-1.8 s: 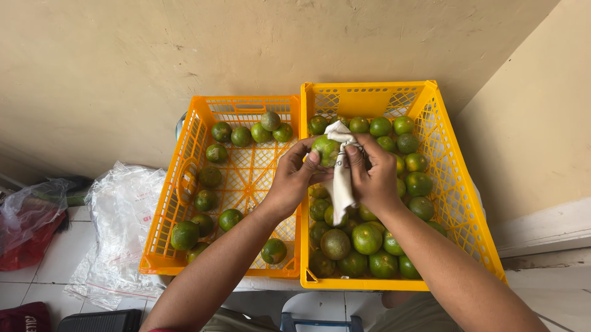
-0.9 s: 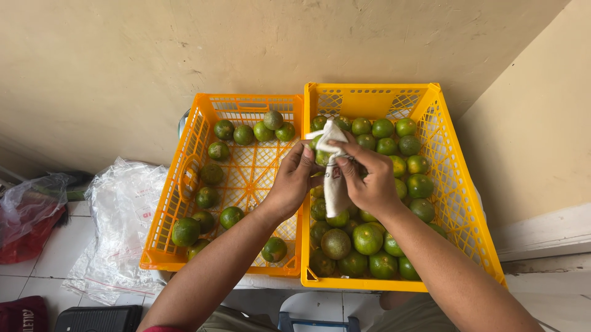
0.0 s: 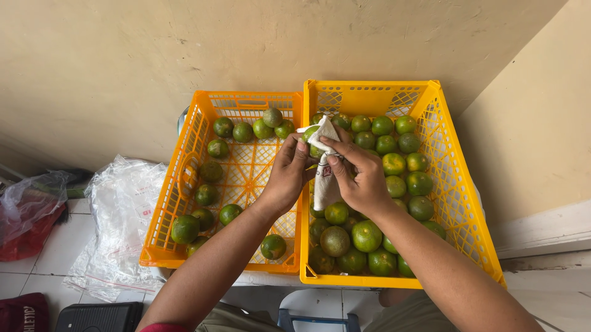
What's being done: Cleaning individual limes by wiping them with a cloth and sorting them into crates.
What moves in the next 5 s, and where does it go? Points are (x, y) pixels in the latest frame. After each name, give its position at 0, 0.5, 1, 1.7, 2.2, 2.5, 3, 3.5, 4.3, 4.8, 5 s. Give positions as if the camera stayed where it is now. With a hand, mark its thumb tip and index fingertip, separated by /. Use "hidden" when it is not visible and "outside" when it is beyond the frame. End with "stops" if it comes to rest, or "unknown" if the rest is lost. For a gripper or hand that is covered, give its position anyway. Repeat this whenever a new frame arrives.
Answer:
white printed cloth: (325, 162) (324, 169) (326, 172) (329, 177) (380, 114) (296, 149) (306, 163) (303, 149) stops
yellowish green lime: (314, 141) (317, 140) (319, 140) (325, 146) (256, 117) (234, 112) (292, 127) (337, 158) (368, 207) stops
left hand: (303, 141)/(317, 141) (315, 145)/(315, 137) (317, 148)/(318, 133) (324, 156)/(314, 146) (247, 117)/(244, 111) (226, 119)/(216, 101) (286, 128)/(280, 113) (319, 154)/(318, 154) (337, 220)/(343, 212) stops
right hand: (331, 153)/(320, 135) (330, 155)/(330, 121) (330, 155)/(330, 120) (347, 147)/(335, 118) (383, 124)/(395, 106) (288, 183)/(284, 167) (313, 161)/(307, 146) (334, 168)/(333, 140) (356, 215)/(359, 197) (353, 218)/(356, 200) (353, 210)/(356, 194)

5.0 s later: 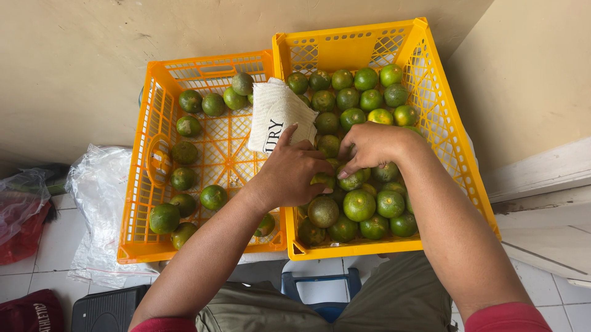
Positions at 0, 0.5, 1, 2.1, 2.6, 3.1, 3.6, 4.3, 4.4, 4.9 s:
white printed cloth: (278, 115) (278, 115) (278, 115) (278, 115) (302, 112) (314, 93) (308, 124) (306, 134) (292, 114) (295, 121)
green lime: (213, 197) (213, 197) hidden (196, 174) (238, 145) (297, 99) (300, 102) (301, 107) (294, 117) (299, 119)
left hand: (327, 190)/(329, 177) (330, 182)/(328, 165) (278, 156)/(279, 138) (210, 188)/(204, 158) (242, 160)/(230, 121) (310, 102)/(301, 71) (305, 116)/(297, 85) (290, 113)/(292, 96) (282, 109)/(292, 98) (283, 109)/(295, 106)
right hand: (340, 176)/(342, 158) (337, 159)/(341, 152) (312, 135)/(308, 132) (195, 184)/(198, 153) (303, 99)/(311, 92) (315, 118)/(309, 77) (313, 113)/(307, 82) (314, 115)/(306, 80) (292, 132)/(280, 103) (297, 131)/(287, 101)

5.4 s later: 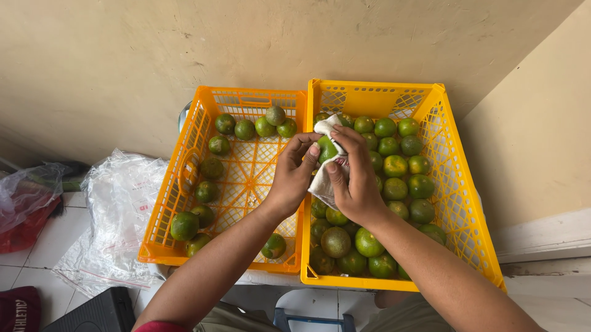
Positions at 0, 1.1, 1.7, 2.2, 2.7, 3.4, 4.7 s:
white printed cloth: (327, 171) (334, 156) (344, 177) (341, 175) (341, 177) (326, 161) (326, 168)
green lime: (326, 149) (328, 150) (339, 151) (340, 149) (340, 150) (318, 157) (324, 153)
left hand: (314, 147)/(319, 136) (319, 148)/(324, 130) (336, 166)/(343, 139) (334, 163)/(338, 132) (330, 159)/(335, 128) (302, 142)/(317, 141) (313, 146)/(320, 143)
right hand: (331, 163)/(331, 132) (332, 165)/(331, 135) (364, 154)/(347, 128) (361, 157)/(347, 129) (365, 154)/(351, 125) (321, 172)/(318, 142) (328, 166)/(332, 127)

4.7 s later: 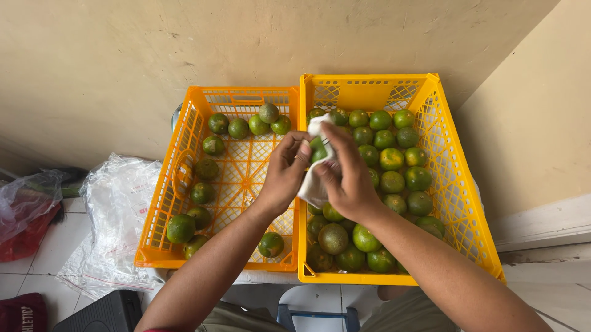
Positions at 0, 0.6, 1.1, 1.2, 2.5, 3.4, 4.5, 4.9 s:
white printed cloth: (317, 166) (322, 170) (325, 157) (322, 174) (324, 170) (330, 175) (325, 170) (329, 172)
green lime: (318, 149) (316, 149) (318, 147) (325, 148) (320, 139) (324, 144) (315, 138) (320, 138)
left hand: (306, 142)/(313, 139) (297, 138)/(317, 131) (308, 148)/(316, 132) (318, 156)/(329, 142) (313, 149)/(307, 116) (323, 160)/(317, 127) (319, 157)/(309, 123) (320, 153)/(312, 120)
right hand: (320, 163)/(323, 122) (317, 169)/(325, 125) (317, 167)/(323, 127) (331, 164)/(335, 119) (324, 161)/(335, 120) (349, 154)/(340, 118) (339, 149)/(336, 119) (345, 150)/(336, 119)

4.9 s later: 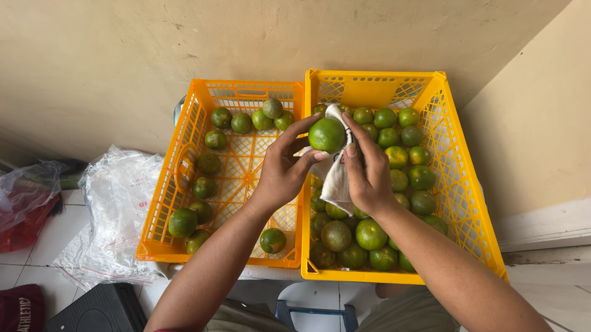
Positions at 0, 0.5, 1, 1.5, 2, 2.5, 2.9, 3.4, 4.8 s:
white printed cloth: (336, 171) (332, 163) (334, 168) (333, 171) (344, 180) (349, 178) (350, 175) (341, 163) (336, 170)
green lime: (327, 136) (320, 138) (324, 139) (325, 141) (334, 147) (336, 147) (334, 146) (321, 143) (327, 148)
left hand: (326, 151)/(320, 117) (326, 157)/(316, 114) (330, 160)/(321, 128) (327, 154)/(322, 140) (337, 168)/(324, 134) (332, 162)/(331, 130) (328, 156)/(325, 126) (323, 151)/(323, 126) (320, 148)/(325, 125)
right hand: (353, 148)/(344, 117) (336, 160)/(338, 120) (339, 154)/(345, 117) (338, 147)/(335, 121) (358, 141)/(343, 117) (362, 140)/(343, 121) (360, 145)/(341, 124) (347, 152)/(332, 120) (351, 150)/(337, 124)

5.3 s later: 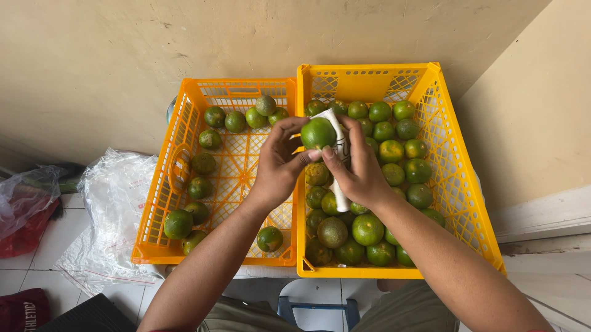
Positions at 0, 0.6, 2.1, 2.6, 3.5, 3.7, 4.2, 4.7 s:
white printed cloth: (339, 157) (337, 86) (295, 146) stops
green lime: (318, 135) (221, 101) (321, 142) (380, 171) (389, 202) stops
left hand: (317, 151)/(308, 121) (223, 106)/(199, 92) (334, 164)/(312, 126) (361, 183)/(361, 162) (375, 214)/(373, 199) (375, 212)/(376, 192) (248, 173)/(247, 152) (203, 216)/(196, 205)
right hand: (329, 150)/(333, 114) (329, 130)/(318, 115) (321, 145)/(319, 127) (379, 176)/(381, 154) (385, 205)/(385, 186) (382, 192)/(380, 177) (305, 163)/(302, 147) (215, 191)/(189, 177)

